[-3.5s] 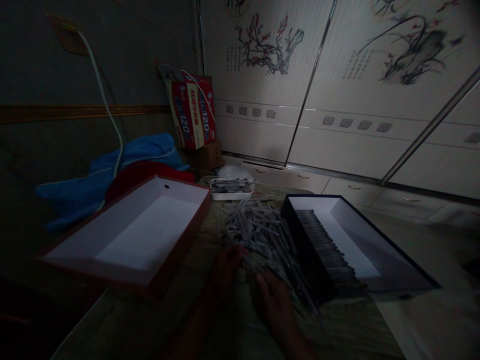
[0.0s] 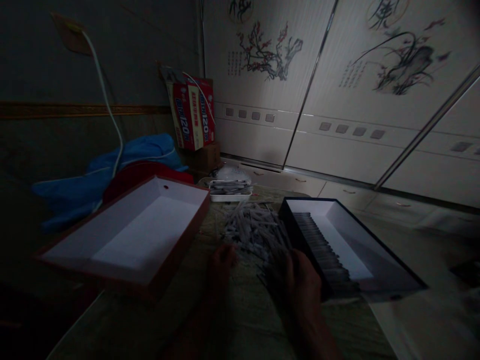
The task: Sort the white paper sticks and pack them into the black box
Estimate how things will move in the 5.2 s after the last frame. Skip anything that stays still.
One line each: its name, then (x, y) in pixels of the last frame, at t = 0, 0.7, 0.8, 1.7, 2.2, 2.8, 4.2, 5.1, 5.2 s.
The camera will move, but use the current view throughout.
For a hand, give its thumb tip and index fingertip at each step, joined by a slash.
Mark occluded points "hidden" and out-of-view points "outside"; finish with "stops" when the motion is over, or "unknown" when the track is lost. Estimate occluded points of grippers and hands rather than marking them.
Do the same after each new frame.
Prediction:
translucent white pen-like stick: (229, 246) (257, 260) (257, 260) (230, 247) (233, 248) (246, 253) (231, 244) (246, 252) (247, 253)
left hand: (236, 249)/(237, 250) (247, 261)/(245, 241) (250, 264)/(253, 251) (237, 247)/(235, 250) (235, 248)/(232, 250) (239, 252)/(237, 252) (228, 248)/(226, 245) (241, 251)/(241, 251) (242, 251)/(241, 251)
right hand: (288, 259)/(285, 255) (268, 272)/(266, 267) (268, 272)/(266, 268) (274, 283)/(268, 281) (275, 261)/(275, 268) (272, 264)/(272, 263) (256, 254)/(251, 251) (265, 265)/(265, 262) (265, 265)/(265, 261)

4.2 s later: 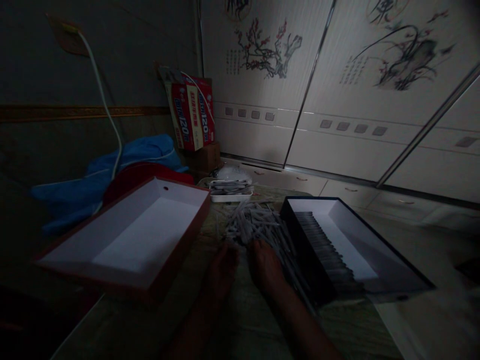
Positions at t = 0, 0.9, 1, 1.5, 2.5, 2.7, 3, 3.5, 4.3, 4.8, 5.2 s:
translucent white pen-like stick: (233, 245) (248, 253) (249, 254) (250, 255) stops
left hand: (229, 249)/(228, 246) (243, 252)/(243, 252) (244, 252)/(243, 252) (245, 252)/(244, 253) (248, 254)/(247, 255) stops
right hand: (258, 255)/(253, 252) (268, 266)/(268, 263) (268, 267)/(267, 262) (269, 268)/(268, 264) (269, 270)/(265, 272) (271, 270)/(267, 281) (270, 271)/(267, 277) (270, 272)/(267, 282) (269, 273)/(265, 276) (270, 273)/(265, 279) (269, 272)/(265, 282)

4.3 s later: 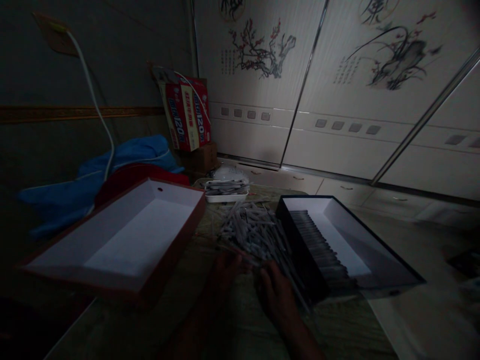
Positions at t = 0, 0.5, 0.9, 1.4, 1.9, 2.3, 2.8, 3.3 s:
translucent white pen-like stick: (245, 257) (245, 257) (245, 257) (246, 260) (231, 248) (234, 252) (239, 256) (243, 261)
left hand: (242, 255)/(242, 256) (243, 255)/(242, 255) (243, 256)/(242, 256) (245, 257)/(245, 259) (238, 256)/(238, 253) (244, 255)/(251, 252) (247, 244)/(249, 242) (230, 248)/(230, 244)
right hand: (263, 272)/(259, 275) (264, 272)/(259, 279) (263, 272)/(260, 281) (267, 268)/(261, 287) (277, 267)/(271, 260) (282, 265)/(278, 258) (279, 267)/(275, 264) (256, 282)/(251, 281)

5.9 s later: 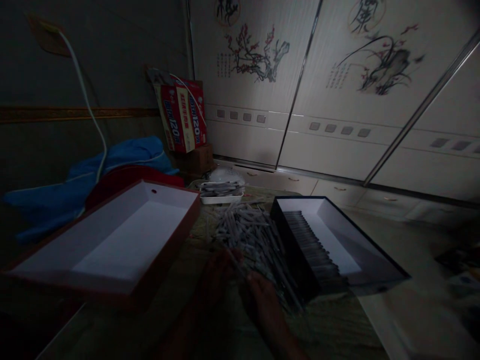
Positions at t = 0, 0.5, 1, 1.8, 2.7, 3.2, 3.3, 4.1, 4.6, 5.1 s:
translucent white pen-like stick: (235, 263) (321, 244) hidden hidden hidden hidden hidden hidden hidden hidden
translucent white pen-like stick: hidden hidden hidden hidden (231, 243) (235, 252) (235, 256) (231, 246) (232, 237) (231, 246)
thin dark pen refill: hidden hidden hidden hidden hidden hidden hidden hidden (276, 269) (263, 283)
left hand: (229, 252)/(238, 255) (231, 250)/(235, 252) (230, 250)/(232, 251) (207, 245)/(210, 249) (223, 253)/(226, 255) (235, 260)/(238, 255) (238, 262)/(242, 260) (230, 253)/(233, 254) (228, 254)/(232, 254) (238, 262)/(237, 254)
right hand: (250, 275)/(246, 286) (339, 248)/(334, 250) (336, 267)/(338, 271) (258, 285)/(254, 286) (239, 262)/(241, 260) (245, 266)/(246, 272) (243, 272)/(245, 276) (275, 304)/(271, 303) (279, 283)/(279, 284) (265, 298)/(264, 297)

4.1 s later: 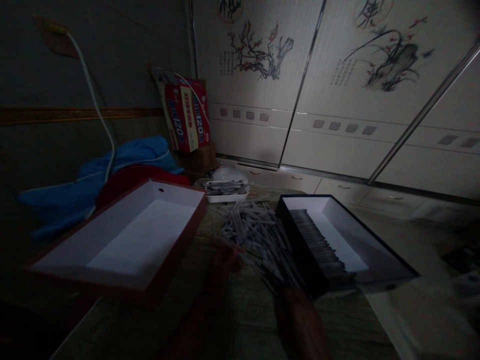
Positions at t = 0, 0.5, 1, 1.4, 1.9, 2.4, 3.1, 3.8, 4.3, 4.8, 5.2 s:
translucent white pen-like stick: (239, 243) (239, 234) (239, 243) (234, 254) (236, 255) (250, 263) (225, 247) (218, 244) (238, 250) (242, 251) (244, 255)
thin dark pen refill: hidden (285, 266) (272, 279) (250, 277) (248, 275) hidden hidden hidden hidden hidden hidden
left hand: (239, 249)/(241, 250) (236, 251)/(241, 250) (246, 259)/(244, 251) (230, 246)/(229, 245) (231, 246)/(231, 244) (255, 266)/(257, 268) (218, 246)/(217, 242) (216, 245)/(214, 242) (230, 245)/(230, 247) (240, 248)/(239, 250) (240, 249)/(241, 252)
right hand: (283, 300)/(279, 298) (288, 279)/(287, 280) (275, 293)/(274, 292) (269, 297)/(262, 292) (262, 294)/(254, 284) (275, 269)/(273, 270) (253, 261)/(247, 259) (245, 250)/(241, 251) (262, 265)/(262, 263) (268, 273)/(264, 268) (263, 275)/(262, 272)

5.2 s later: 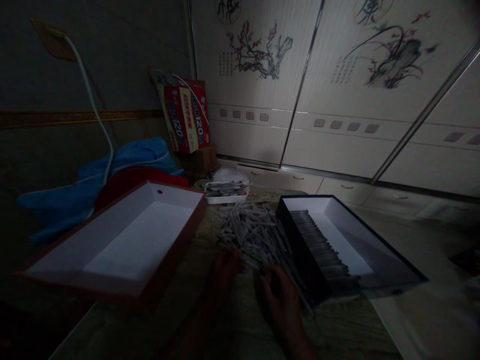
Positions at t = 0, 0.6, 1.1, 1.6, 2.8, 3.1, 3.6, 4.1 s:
right hand: (262, 279)/(262, 276) (265, 277)/(263, 272) (267, 276)/(263, 285) (265, 277)/(260, 279) (267, 275)/(260, 285) (265, 278)/(260, 288) (266, 278)/(260, 281) (264, 279)/(260, 282)

